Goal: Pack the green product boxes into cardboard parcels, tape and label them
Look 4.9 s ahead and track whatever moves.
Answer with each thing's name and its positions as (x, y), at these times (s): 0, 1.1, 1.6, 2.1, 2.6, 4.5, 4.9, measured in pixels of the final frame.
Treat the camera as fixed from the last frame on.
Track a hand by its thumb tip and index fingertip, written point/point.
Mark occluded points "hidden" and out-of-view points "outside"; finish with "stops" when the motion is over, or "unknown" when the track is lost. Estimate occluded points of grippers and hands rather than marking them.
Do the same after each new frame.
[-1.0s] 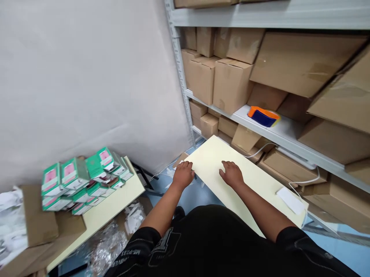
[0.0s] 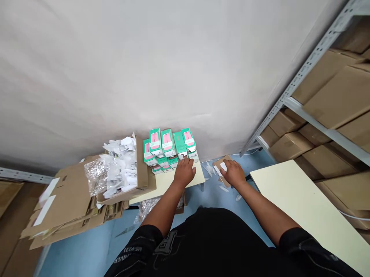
left hand: (194, 168)/(194, 162) (182, 162)/(182, 156) (182, 161)/(181, 156) (181, 163)/(181, 158) (183, 162)/(183, 156) (190, 148)/(190, 145) (188, 147)/(189, 143)
right hand: (222, 169)/(223, 162) (187, 152)/(190, 142) (191, 151)/(192, 144) (187, 149)/(191, 144) (188, 148)/(191, 143) (192, 149)/(191, 140) (193, 149)/(192, 140)

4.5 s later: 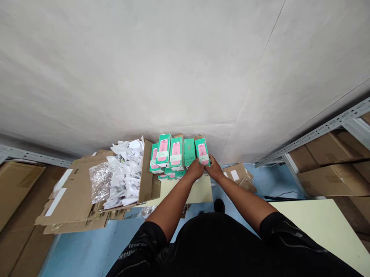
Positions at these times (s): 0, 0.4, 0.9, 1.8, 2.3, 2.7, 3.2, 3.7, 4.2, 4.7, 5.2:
green product box with pink bottle picture: (202, 150) (202, 150) (203, 149) (229, 162) (291, 195) outside outside outside (348, 273) (348, 274) outside
left hand: (202, 165)/(203, 160) (201, 165)/(203, 158) (198, 164)/(199, 155) (221, 174)/(225, 163) (276, 204)/(282, 193) (347, 272)/(356, 262) outside outside/(346, 275) (331, 268)/(329, 257) (339, 274)/(334, 264) (344, 270)/(336, 265)
right hand: (205, 166)/(205, 154) (206, 167)/(206, 154) (206, 167)/(207, 154) (225, 180)/(232, 165) (278, 214)/(291, 200) outside outside outside outside outside outside

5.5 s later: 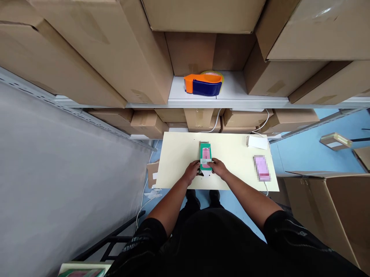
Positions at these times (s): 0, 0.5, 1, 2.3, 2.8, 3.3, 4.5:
green product box with pink bottle picture: (205, 156) (204, 160) (206, 161) (206, 166) (208, 167) (206, 166) (206, 170)
left hand: (201, 162)/(202, 161) (204, 174)/(202, 164) unknown
right hand: (207, 164)/(207, 162) (209, 170)/(208, 161) stops

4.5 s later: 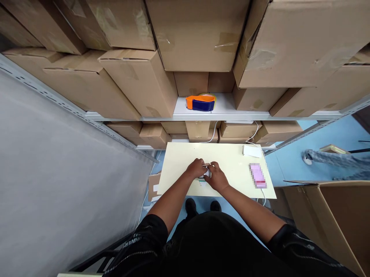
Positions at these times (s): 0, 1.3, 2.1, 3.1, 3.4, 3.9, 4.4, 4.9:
white bottle with strap: hidden (205, 173) (205, 172) (206, 173) (205, 173) (205, 171) (206, 166) (205, 162)
left hand: (205, 170)/(204, 166) (196, 171)/(201, 171) (206, 178)/(203, 173) (205, 179)/(204, 171) (204, 180)/(204, 170) (203, 177)/(203, 168) (206, 173)/(205, 161) (205, 169)/(204, 153)
right hand: (206, 176)/(207, 168) (212, 174)/(208, 165) (209, 175)/(207, 170) (209, 178)/(206, 169) (209, 179)/(207, 169) (208, 177)/(205, 166) (207, 172)/(206, 162) (207, 167)/(208, 156)

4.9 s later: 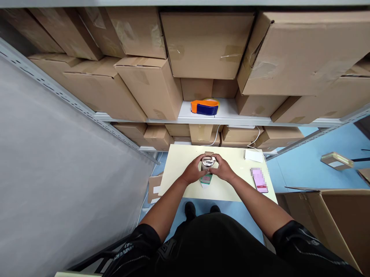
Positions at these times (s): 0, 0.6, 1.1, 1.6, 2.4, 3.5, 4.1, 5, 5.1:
white bottle with strap: (208, 164) (207, 158) (207, 154) stops
left hand: (207, 171)/(206, 155) (208, 168)/(205, 156) (208, 164)/(203, 151) (207, 163)/(204, 149) (206, 160)/(205, 150) (207, 162)/(205, 151) (203, 156)/(201, 152) stops
right hand: (209, 169)/(210, 158) (208, 164)/(210, 149) (210, 163)/(209, 152) (210, 162)/(209, 151) (209, 161)/(213, 153) (212, 157)/(212, 149) stops

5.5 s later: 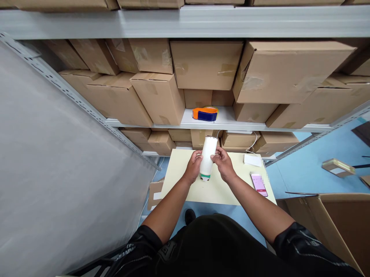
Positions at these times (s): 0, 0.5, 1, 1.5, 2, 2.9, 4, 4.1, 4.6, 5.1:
green product box with pink bottle picture: (205, 176) (205, 176) (205, 176) (205, 176) (205, 176) (205, 176) (207, 160) (207, 160) (206, 168) (205, 172)
white bottle with strap: (208, 155) (207, 154) (207, 155) (207, 154) (207, 153) (212, 157) (229, 160) (228, 159) (223, 150) (214, 156)
left hand: (203, 155)/(203, 154) (204, 156)/(205, 152) (206, 156)/(205, 153) (202, 154)/(202, 152) (204, 154)/(205, 152) (208, 156)/(210, 150) (210, 168)/(203, 161) (210, 168)/(203, 160) (206, 176)/(203, 164) (207, 179)/(203, 169)
right hand: (212, 155)/(214, 148) (212, 156)/(213, 145) (209, 156)/(212, 146) (212, 154)/(212, 148) (213, 152)/(212, 146) (212, 152)/(214, 146) (227, 156)/(230, 150) (226, 155)/(229, 149) (221, 148)/(226, 144) (210, 157)/(216, 149)

